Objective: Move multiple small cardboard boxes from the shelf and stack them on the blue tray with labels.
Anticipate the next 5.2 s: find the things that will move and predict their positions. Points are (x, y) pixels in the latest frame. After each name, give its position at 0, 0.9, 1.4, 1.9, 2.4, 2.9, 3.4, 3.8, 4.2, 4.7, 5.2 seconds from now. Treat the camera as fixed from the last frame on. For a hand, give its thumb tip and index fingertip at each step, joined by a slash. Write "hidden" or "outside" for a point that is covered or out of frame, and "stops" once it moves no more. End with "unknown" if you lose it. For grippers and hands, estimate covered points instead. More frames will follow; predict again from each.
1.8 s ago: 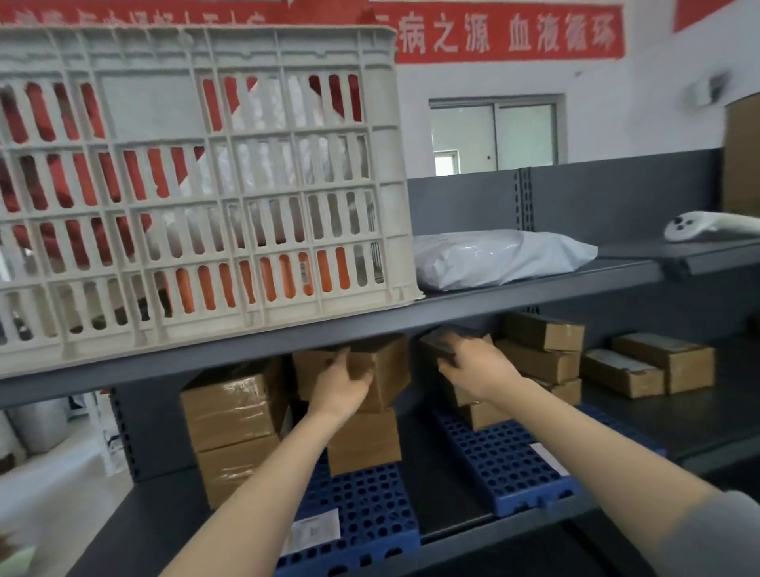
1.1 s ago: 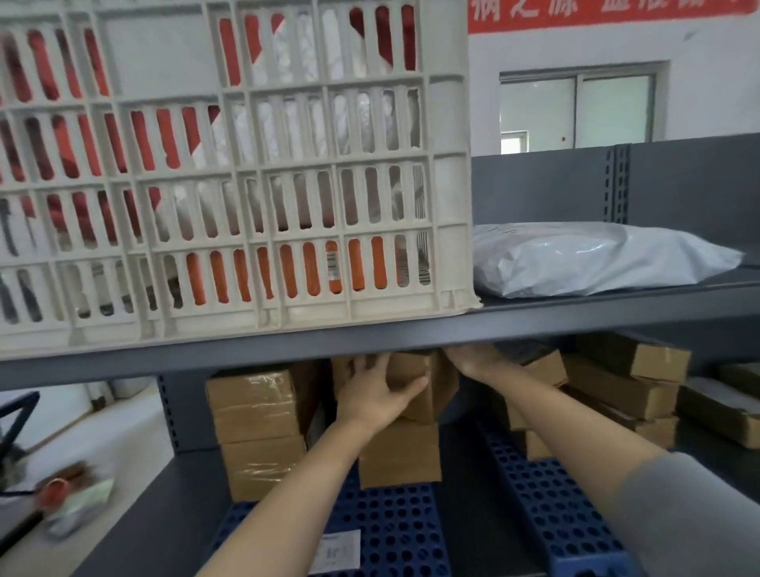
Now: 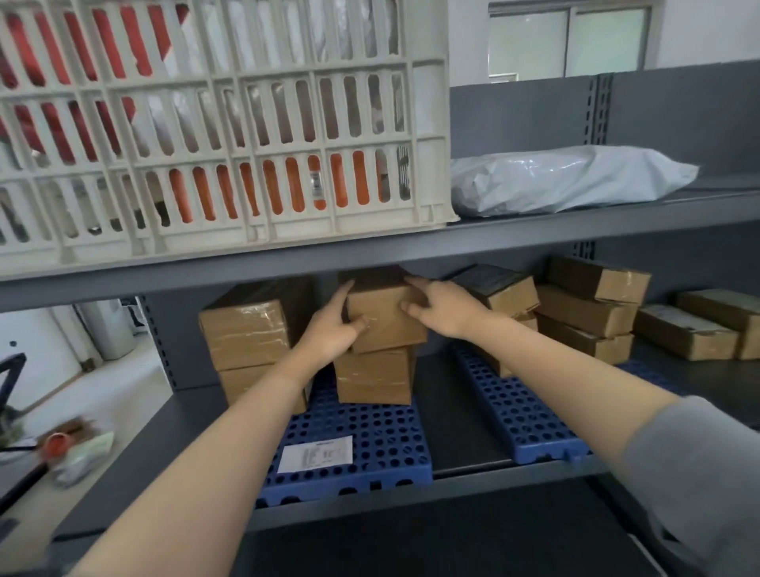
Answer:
large brown cardboard box: (384, 309) (374, 307) (366, 308) stops
small taped cardboard box with label: (499, 290) (499, 290) (499, 290) (499, 290) (499, 290) (499, 290) (499, 290) (499, 290) (499, 290) (502, 299) (514, 295)
small taped cardboard box: (522, 325) (522, 325) (522, 325) (522, 325) (522, 325) (522, 325) (522, 325) (522, 325) (522, 325) (506, 333) (516, 331)
small taped cardboard box: (501, 363) (501, 363) (501, 363) (501, 363) (501, 363) (501, 363) (501, 363) (501, 363) (501, 363) (501, 363) (523, 358)
left hand: (371, 315)/(354, 276) (332, 333)/(347, 336) (321, 332)/(331, 339) (313, 328)/(320, 337) (310, 324)/(315, 324) (337, 336)/(332, 328) (496, 344)/(492, 345) (503, 317)/(488, 314) (460, 294)/(458, 307) (473, 278)/(478, 300) (485, 272)/(499, 299)
right hand: (400, 302)/(404, 273) (417, 309)/(414, 316) (411, 312)/(404, 316) (401, 307)/(401, 312) (417, 315)/(425, 295) (467, 324)/(461, 290) (635, 340)/(612, 304) (627, 322)/(610, 291) (559, 271)/(553, 271) (520, 260)/(514, 275) (527, 263)/(506, 287)

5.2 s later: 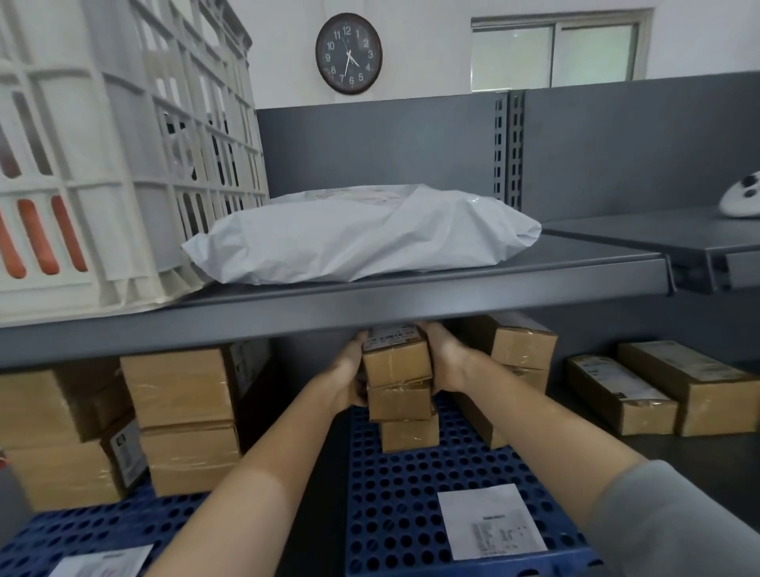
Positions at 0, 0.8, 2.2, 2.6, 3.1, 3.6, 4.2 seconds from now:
small taped cardboard box with label: (395, 356) (396, 354) (379, 357) (383, 352) stops
small taped cardboard box: (410, 432) (410, 428) (392, 435) stops
left hand: (368, 325)/(389, 355) (366, 329)/(394, 346) (341, 337)/(379, 358) (337, 358)/(350, 366) (334, 385)/(340, 372) (290, 394)/(301, 385) (428, 374)/(437, 345)
right hand: (411, 317)/(391, 343) (422, 323)/(398, 345) (411, 341)/(382, 367) (421, 349)/(420, 352) (437, 375)/(429, 354) (505, 379)/(497, 368) (634, 375)/(619, 338)

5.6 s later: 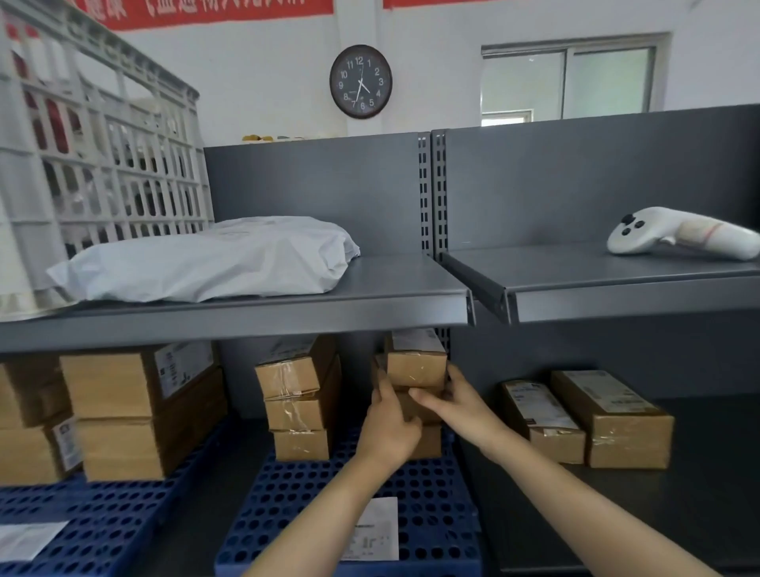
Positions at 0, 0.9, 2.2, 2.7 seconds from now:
small taped cardboard box with label: (416, 358) (422, 363) (401, 364) (405, 364)
small taped cardboard box: (425, 441) (410, 441) (401, 442) (402, 443)
left hand: (416, 413)/(378, 361) (374, 362)/(384, 365) (365, 365)/(393, 373) (364, 363)/(395, 377)
right hand: (408, 392)/(422, 361) (462, 338)/(429, 348) (428, 345)/(404, 365) (436, 351)/(416, 369)

